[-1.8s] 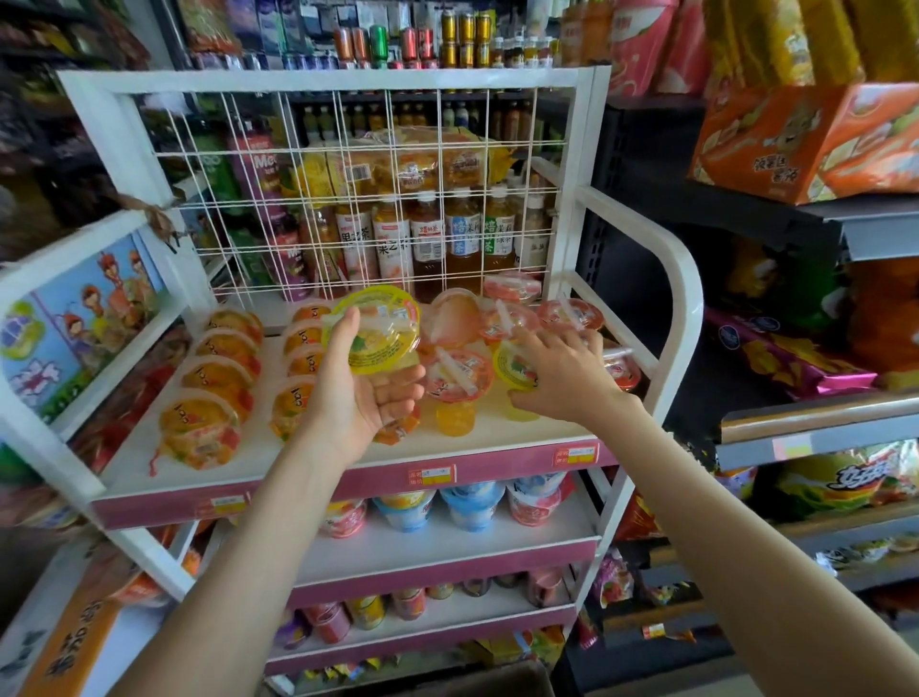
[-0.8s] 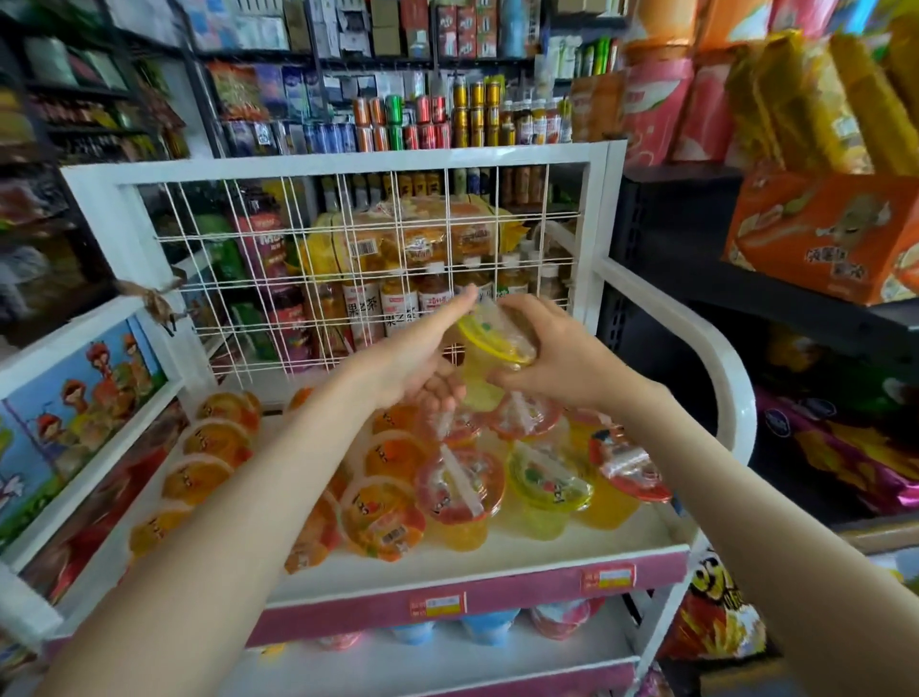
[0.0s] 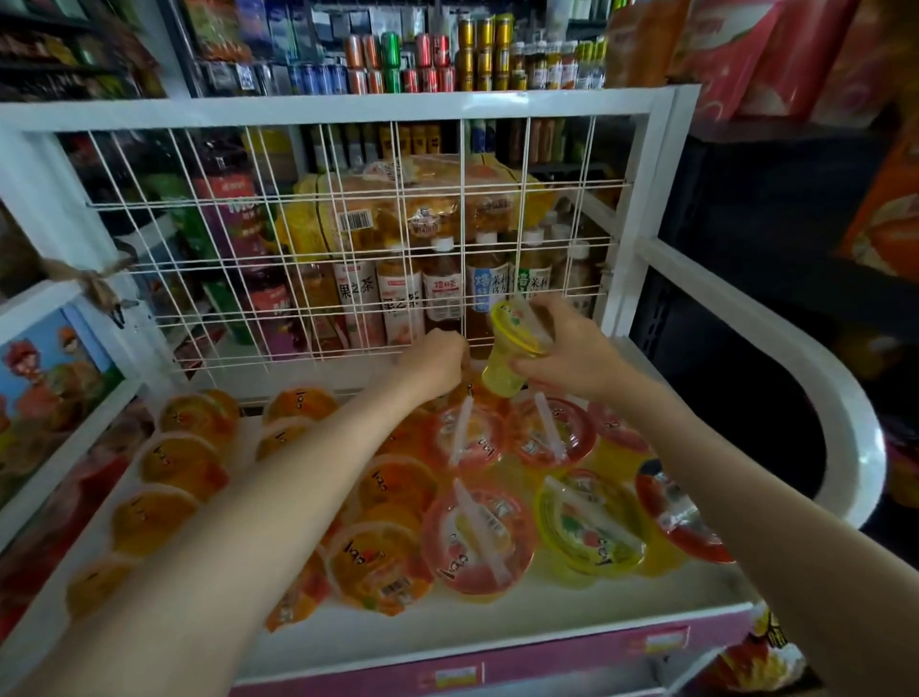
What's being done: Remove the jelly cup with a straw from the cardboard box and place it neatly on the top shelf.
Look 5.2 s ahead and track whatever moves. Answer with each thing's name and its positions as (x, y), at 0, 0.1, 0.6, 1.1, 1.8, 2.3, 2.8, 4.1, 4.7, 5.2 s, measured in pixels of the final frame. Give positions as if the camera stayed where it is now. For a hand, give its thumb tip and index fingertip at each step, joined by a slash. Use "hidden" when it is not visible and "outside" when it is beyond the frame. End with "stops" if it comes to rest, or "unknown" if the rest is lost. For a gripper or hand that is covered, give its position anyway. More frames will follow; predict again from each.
yellow-lidded jelly cup with straw: (515, 342) (517, 346) (498, 356) (465, 372) (483, 390) stops
orange fruit jelly cup: hidden hidden (412, 336) (339, 381) (358, 405) (359, 415) (349, 415) stops
left hand: (448, 364)/(461, 367) (445, 362)/(452, 367) (382, 300)/(380, 305) (302, 345)/(301, 358) (324, 406)/(322, 380) (336, 411)/(334, 389) (255, 674)/(280, 613) outside outside outside
right hand: (508, 360)/(524, 301) (513, 366)/(526, 304) (494, 381)/(503, 320) (457, 394)/(484, 346) (420, 374)/(436, 338) (356, 414)/(360, 390) (284, 689)/(266, 652) outside outside outside

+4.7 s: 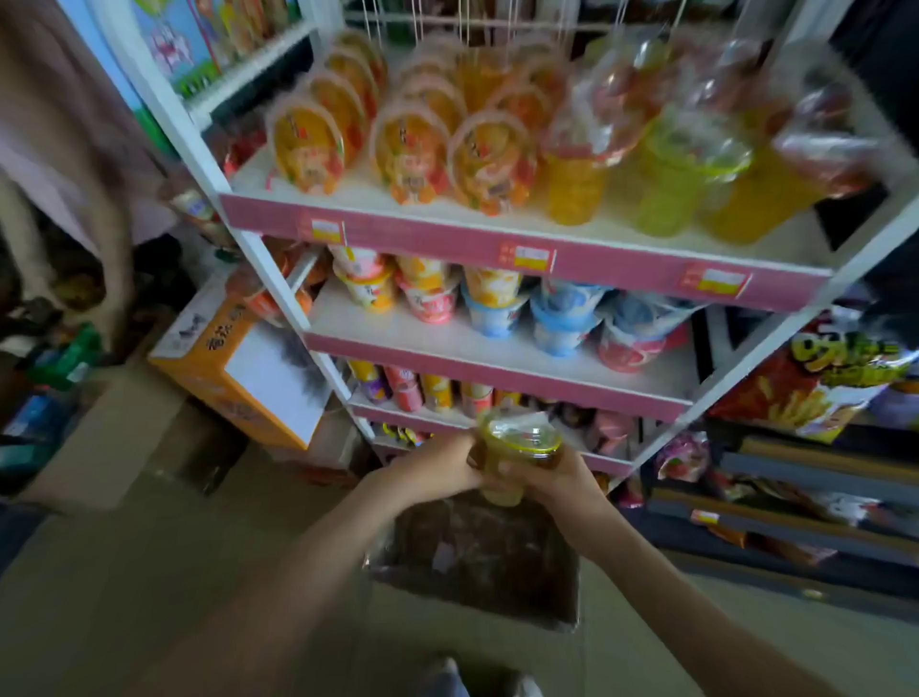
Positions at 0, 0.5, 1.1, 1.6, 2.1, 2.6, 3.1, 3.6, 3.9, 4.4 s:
yellow-lidded jelly cup with straw: (515, 453) (626, 155) outside outside outside outside outside outside outside outside
pink-lidded jelly cup with straw: (718, 55) (718, 55) (718, 55) (718, 55) (753, 3) (723, 27) (718, 8) (714, 7) stops
left hand: (508, 478)/(508, 439) (600, 294)/(605, 236) (673, 79)/outside (739, 2)/outside (750, 12)/outside (760, 25)/(720, 16) (721, 30)/outside (721, 31)/outside (729, 23)/outside (727, 21)/outside
right hand: (494, 479)/(502, 440) (563, 282)/(644, 182) (608, 49)/outside outside outside outside outside (751, 49)/(815, 3) (774, 20)/outside (799, 29)/outside

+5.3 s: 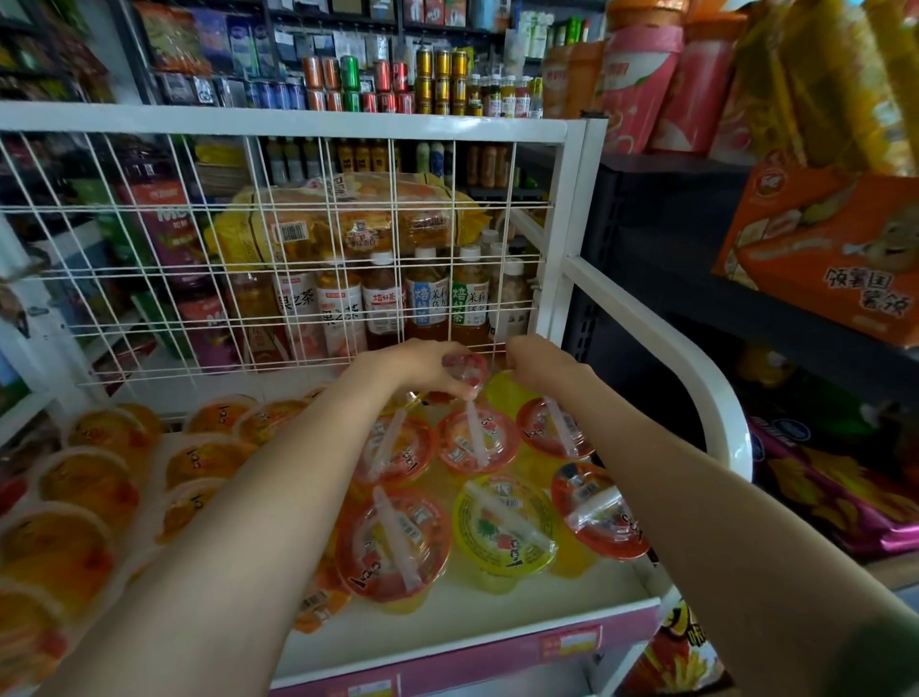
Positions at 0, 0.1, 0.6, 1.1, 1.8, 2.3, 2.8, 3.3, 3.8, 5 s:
yellow-lidded jelly cup with straw: (504, 388) (502, 382) (508, 388) (509, 380) (504, 373) (512, 373) (520, 373) stops
left hand: (480, 394)/(469, 346) (482, 390)/(468, 342) (489, 391)/(471, 342) (482, 395)/(479, 357) (477, 387)/(469, 348) (421, 386)/(416, 343) (82, 559)/(102, 495) outside outside (35, 501)/(71, 493)
right hand: (526, 363)/(516, 370) (529, 359)/(512, 358) (533, 380)/(520, 365) (525, 383)/(517, 362) (503, 399)/(503, 351) (457, 380)/(470, 320) (232, 556)/(224, 480) (214, 561)/(195, 514) (158, 589)/(121, 539) (225, 478)/(215, 471)

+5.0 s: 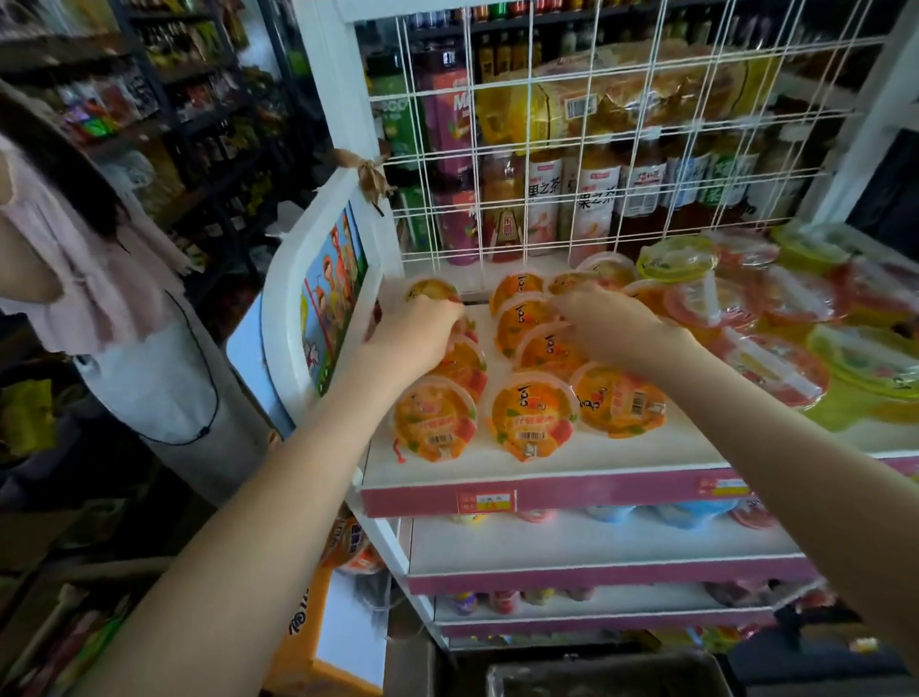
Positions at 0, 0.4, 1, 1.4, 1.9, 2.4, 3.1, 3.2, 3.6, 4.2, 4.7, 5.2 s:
orange fruit jelly cup: (573, 286) (573, 286) (573, 286) (573, 286) (573, 286) (573, 286) (573, 286) (573, 286) (573, 286) (573, 286) (576, 304) (521, 209)
orange fruit jelly cup: (606, 269) (606, 269) (606, 269) (606, 269) (606, 269) (606, 269) (606, 269) (606, 269) (606, 269) (612, 273) (611, 266) (582, 268)
orange fruit jelly cup: (517, 292) (517, 292) (517, 292) (517, 292) (512, 293) (494, 295) (499, 288) stops
orange fruit jelly cup: (432, 293) (432, 293) (432, 293) (451, 298) (437, 298) (441, 292) (432, 286) stops
left hand: (446, 329)/(457, 329) (441, 324)/(448, 326) (447, 299)/(457, 293) (440, 301)/(446, 295) (434, 276)/(443, 265) (422, 266)/(436, 269) (564, 318)/(559, 306) (578, 354)/(577, 325) (582, 387)/(586, 344) (554, 267)/(559, 253) (575, 275)/(573, 272) (505, 180)/(500, 181)
right hand: (571, 322)/(552, 319) (534, 311)/(524, 319) (521, 292)/(509, 292) (500, 290)/(496, 294) (515, 274)/(506, 270) (496, 266)/(493, 268) (589, 288)/(576, 279) (594, 335)/(584, 318) (615, 370)/(573, 348) (627, 247)/(597, 242) (617, 245)/(610, 248) (593, 250)/(590, 261)

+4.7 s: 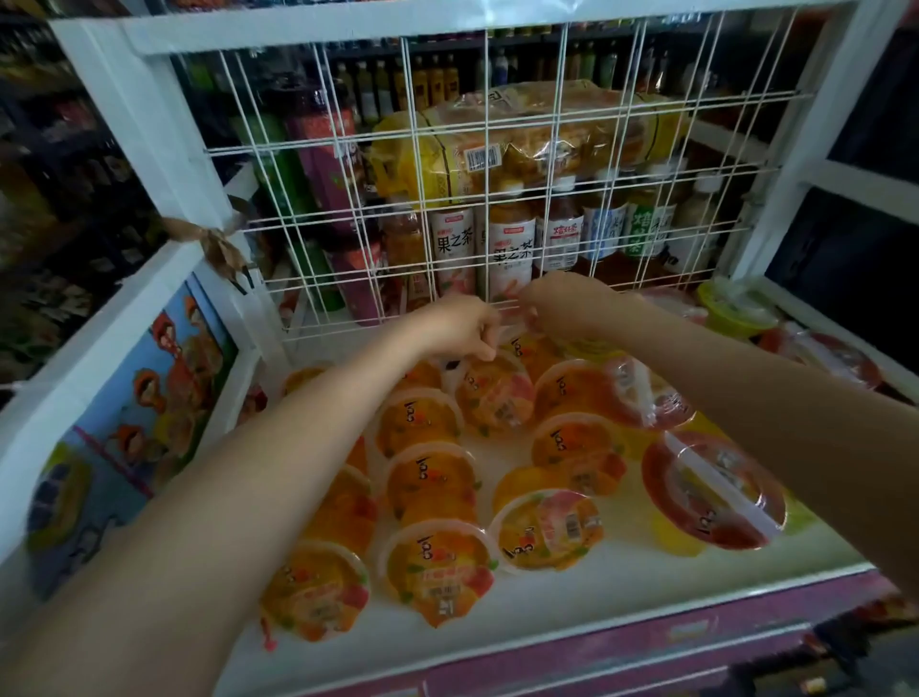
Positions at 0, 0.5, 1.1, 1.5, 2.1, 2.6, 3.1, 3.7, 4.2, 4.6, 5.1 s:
orange fruit jelly cup: (495, 391) (414, 293) (399, 327) (346, 321) (385, 359) (388, 360) (380, 364) (389, 355) (404, 355) (403, 360) (405, 363)
orange fruit jelly cup: (574, 391) (574, 391) (574, 391) (574, 391) (556, 398) (525, 418) (490, 435) (521, 425) stops
orange fruit jelly cup: (531, 349) (493, 368) (465, 404) (416, 470) (416, 470) (416, 470) (416, 470) (442, 386) (487, 375) (500, 370) (500, 370)
left hand: (492, 353)/(490, 350) (393, 253)/(386, 257) (369, 272)/(361, 284) (304, 262)/(300, 276) (356, 299)/(350, 315) (355, 297)/(351, 319) (348, 302)/(345, 318) (356, 295)/(356, 311) (379, 300)/(377, 312) stops
right hand: (538, 313)/(531, 314) (512, 319)/(510, 329) (463, 391)/(440, 365) (444, 394)/(405, 376) (565, 353)/(556, 359) (527, 355)/(515, 357) (496, 373)/(493, 372) (478, 341)/(449, 325) (527, 334)/(508, 332) (542, 349)/(528, 343) (536, 366)/(524, 378)

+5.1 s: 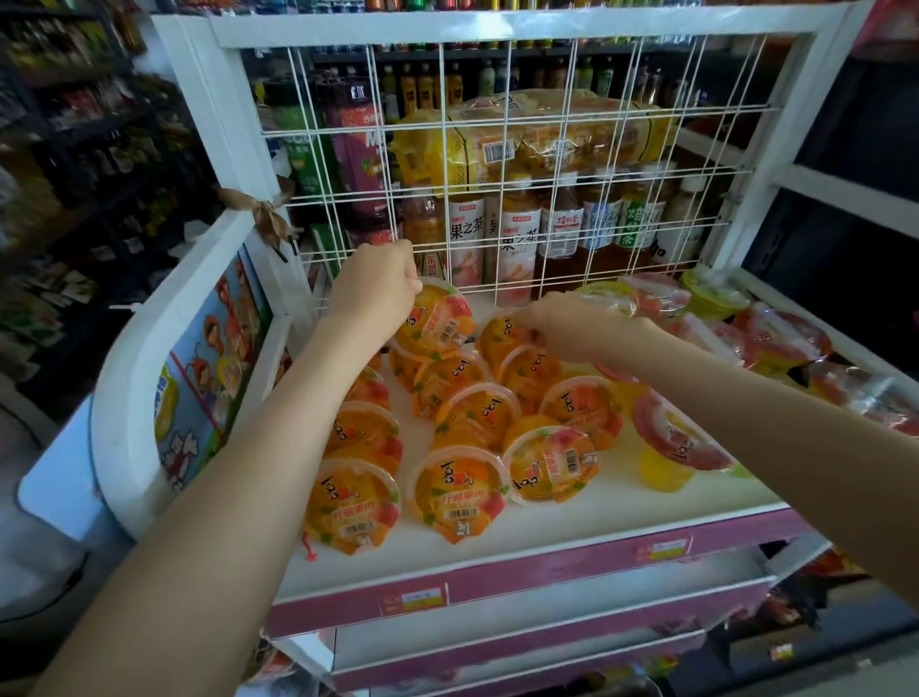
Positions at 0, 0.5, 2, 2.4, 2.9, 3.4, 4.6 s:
orange fruit jelly cup: (432, 319) (410, 312) (488, 359) (500, 373) (583, 479) (602, 512) (607, 502)
orange fruit jelly cup: (549, 461) (549, 461) (542, 465) (559, 458) hidden hidden (591, 458)
left hand: (413, 269)/(410, 279) (386, 259)/(382, 271) (447, 300)/(448, 317) (461, 309)/(457, 322) (571, 408)/(562, 423) (609, 454)/(583, 433) (615, 493)/(567, 454)
right hand: (541, 332)/(530, 342) (524, 344)/(512, 335) (530, 447)/(543, 414) (577, 428)/(585, 420) (598, 400)/(594, 409) (576, 399)/(575, 409) (613, 498)/(629, 448)

